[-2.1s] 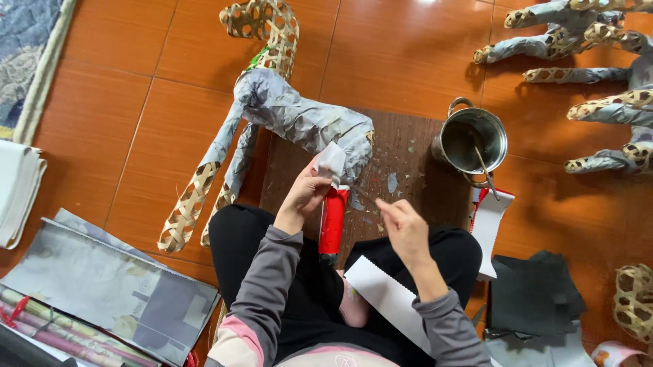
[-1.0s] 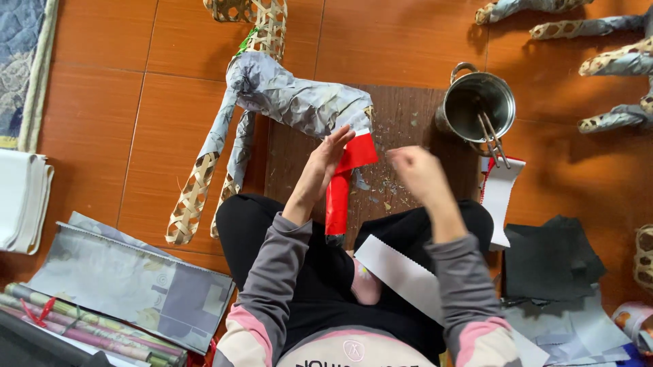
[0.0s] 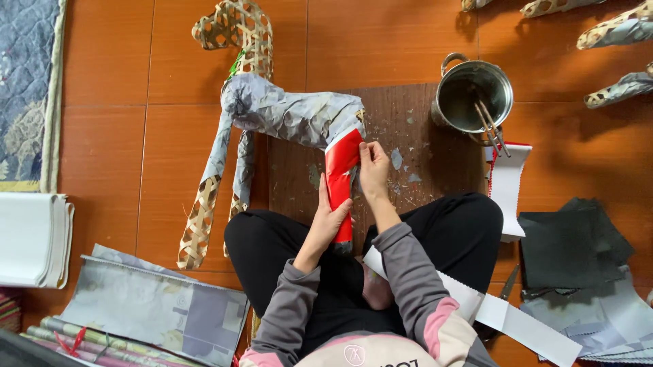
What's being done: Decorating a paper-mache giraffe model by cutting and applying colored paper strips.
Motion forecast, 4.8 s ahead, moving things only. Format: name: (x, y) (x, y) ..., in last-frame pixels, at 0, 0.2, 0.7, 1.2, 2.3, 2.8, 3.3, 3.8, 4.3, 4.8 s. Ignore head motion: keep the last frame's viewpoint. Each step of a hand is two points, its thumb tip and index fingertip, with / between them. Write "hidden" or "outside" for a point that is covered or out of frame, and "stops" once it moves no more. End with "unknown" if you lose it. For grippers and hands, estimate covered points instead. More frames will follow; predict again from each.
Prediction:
paper-mache giraffe model: (294, 117) (293, 116) (292, 117) (291, 118) (379, 82) (380, 79) (368, 75) stops
red paper strip with white back: (342, 158) (340, 157) (341, 157) (341, 158) (433, 100) stops
dark gray paper square: (563, 250) (563, 250) (563, 250) (563, 250) (563, 250) (563, 250) (579, 254) (492, 235) (380, 247) (392, 166)
dark gray paper square: hidden hidden hidden hidden hidden hidden hidden (601, 282) (504, 223) (536, 200)
left hand: (353, 200)/(323, 175) (350, 199)/(321, 174) (348, 196)/(322, 173) (353, 202)/(324, 175) (314, 205)/(307, 182) (305, 224)/(301, 199) (292, 219)/(291, 211) (336, 244)/(338, 239) (358, 244)/(363, 235) (353, 233)/(349, 221)
right hand: (362, 142)/(356, 153) (364, 143)/(358, 153) (353, 158)/(357, 153) (356, 145)/(357, 156) (461, 211)/(479, 193) (525, 272)/(538, 273) (537, 269)/(541, 281) (453, 264)/(455, 269) (401, 269)/(406, 252) (541, 227)/(538, 221)

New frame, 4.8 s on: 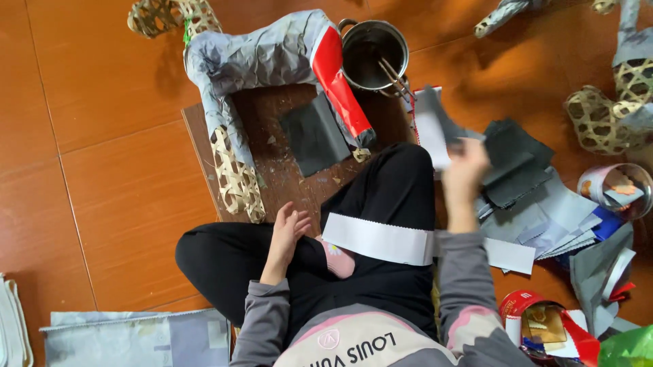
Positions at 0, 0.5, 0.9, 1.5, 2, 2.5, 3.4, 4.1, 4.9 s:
paper-mache giraffe model: (257, 56) (257, 56) (257, 56) (239, 58) (232, 57) (240, 54) (239, 55) (244, 58) (246, 54)
dark gray paper square: (314, 136) (315, 131) (312, 135) (295, 132) (272, 209) (244, 215) (216, 200) (241, 194) (239, 188)
dark gray paper square: (447, 124) (511, 170) (502, 166) stops
left hand: (297, 211)/(293, 202) (312, 157)/(289, 155) (300, 172)/(297, 174) (266, 209)/(272, 206) (251, 212)/(232, 196) (212, 225)/(205, 226) (232, 196)/(227, 197) (241, 166)/(226, 162) (246, 164)/(242, 168)
right hand: (460, 148)/(455, 142) (512, 188)/(550, 174) (362, 176)/(357, 166) (291, 167)/(296, 167) (307, 176)/(304, 183) (269, 202)/(266, 184) (225, 181)/(231, 177) (238, 171)/(229, 163) (248, 187)/(252, 170)

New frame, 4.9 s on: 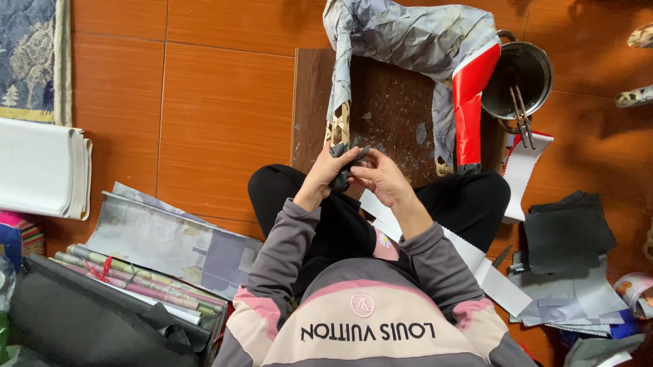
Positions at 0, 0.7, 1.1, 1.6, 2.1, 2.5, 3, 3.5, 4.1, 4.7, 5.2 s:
paper-mache giraffe model: (408, 36) (408, 46) (402, 28) (406, 25) (401, 25) (396, 27) (387, 39) (389, 38) (395, 39) stops
red paper strip with white back: (464, 255) (450, 239) (402, 201) (533, 66) (526, 166) (507, 147) (382, 188) (377, 185) (402, 177) (403, 169) (424, 191)
dark gray paper square: (345, 165) (343, 163) (334, 168) (336, 173) (334, 172) (336, 168) (328, 185) (334, 186) (334, 186) hidden hidden
left hand: (360, 146)/(348, 143) (361, 151)/(349, 147) (351, 151)/(340, 155) (348, 151)/(342, 156) (348, 153)/(341, 155) (343, 138)/(341, 146) (293, 140)/(309, 136) (314, 159)/(315, 163) (315, 160)/(318, 168) (345, 156)/(331, 151) (347, 164)/(332, 155)
right hand: (350, 166)/(357, 150) (380, 194)/(385, 180) (394, 190)/(397, 191) (525, 80)/(530, 81) (478, 88)/(482, 67) (497, 109)/(494, 73) (330, 175)/(320, 156) (342, 199)/(343, 190) (353, 164)/(363, 156) (345, 158)/(352, 160) (330, 148)/(330, 151)

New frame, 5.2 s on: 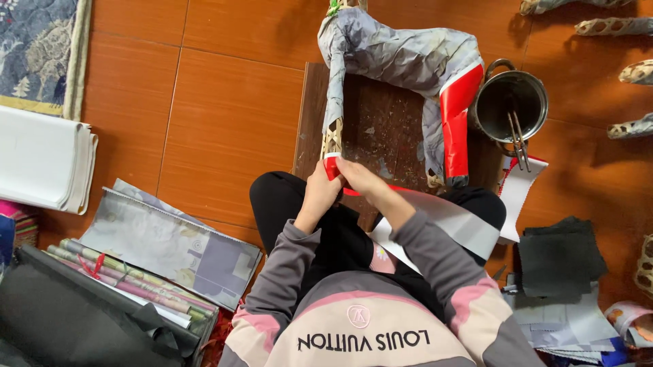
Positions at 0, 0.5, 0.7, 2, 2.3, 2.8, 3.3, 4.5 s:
paper-mache giraffe model: (398, 58) (400, 56) (400, 55) (401, 52) (400, 48) (401, 48) (401, 51) (401, 44)
red paper strip with white back: (418, 202) (404, 208) (304, 154) (373, 143) (347, 143) (377, 120) (338, 127) (371, 101)
dark gray paper square: hidden (340, 191) (324, 185) stops
left hand: (346, 172)/(332, 164) (333, 162)/(310, 145) (302, 150)/(260, 131) (351, 160)/(331, 141) (339, 147)/(301, 123) (375, 131)/(365, 84) (343, 140)/(323, 123) (344, 109)/(322, 97)
right hand: (331, 157)/(330, 160) (323, 160)/(327, 158) (320, 156)/(325, 153) (330, 138)/(329, 140) (319, 134)/(321, 138) (343, 136)/(349, 142) (346, 139)/(342, 154) (346, 108)/(343, 120)

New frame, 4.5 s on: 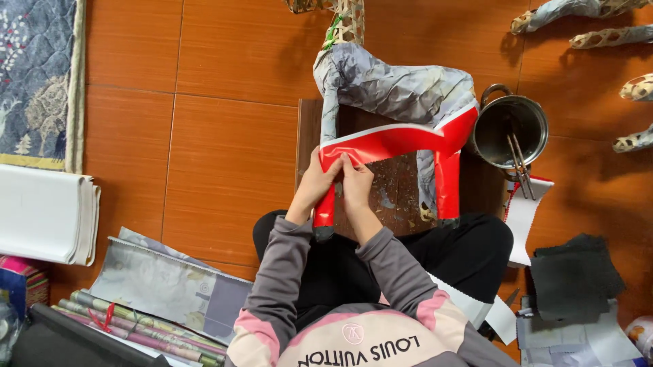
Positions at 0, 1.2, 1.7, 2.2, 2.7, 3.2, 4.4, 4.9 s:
red paper strip with white back: (367, 146) (354, 111) (340, 134) (329, 147) (330, 169) stops
wooden glue stick: (523, 166) (523, 166) (523, 166) (523, 166) (523, 166) (519, 154) hidden (331, 149)
left hand: (341, 159)/(318, 144) (353, 118)/(334, 70) (343, 137)/(322, 124) (349, 152)/(316, 113) (325, 119)/(302, 91) (323, 122)/(314, 103) (310, 118)/(314, 107) (283, 120)/(312, 111)
right hand: (343, 153)/(341, 165) (335, 134)/(338, 136) (339, 132)/(341, 147) (319, 110)/(325, 124) (335, 107)/(342, 98) (521, 167)/(519, 169) (432, 171)/(425, 155) (361, 176)/(345, 157)

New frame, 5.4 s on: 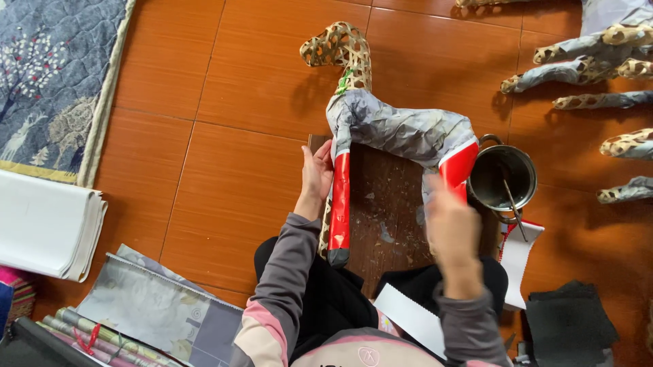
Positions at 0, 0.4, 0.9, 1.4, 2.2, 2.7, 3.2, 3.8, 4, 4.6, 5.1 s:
paper-mache giraffe model: (401, 131) (402, 131) (401, 128) (399, 130) (401, 142) (406, 129) (341, 100) (354, 138) (353, 133) (339, 130) (338, 131)
red paper strip with white back: (341, 196) (341, 192) (342, 189) (340, 191) (343, 199) (359, 156) (388, 222) stops
dark gray paper square: (569, 323) (569, 323) (569, 323) (569, 323) (569, 323) (569, 323) (569, 323) (569, 323) (569, 323) (574, 325) outside
wooden glue stick: (407, 188) (456, 195) (515, 204) stops
left hand: (302, 147)/(331, 141) (314, 145)/(340, 141) (335, 151)/(336, 144) (344, 164)/(328, 153) (359, 152)/(353, 160) (317, 195)/(325, 188) (359, 229)/(353, 204) (344, 218)/(339, 211) (333, 236)/(330, 232) (341, 253)/(338, 249) (368, 285)/(369, 283)
right hand: (438, 205)/(428, 182) (471, 194)/(475, 182) (345, 147)/(347, 156) (347, 149)/(341, 160) (330, 229)/(334, 222) (360, 183)/(350, 184) (461, 251)/(465, 241) (540, 331)/(538, 329) (538, 325)/(549, 322) (547, 326)/(551, 344) outside

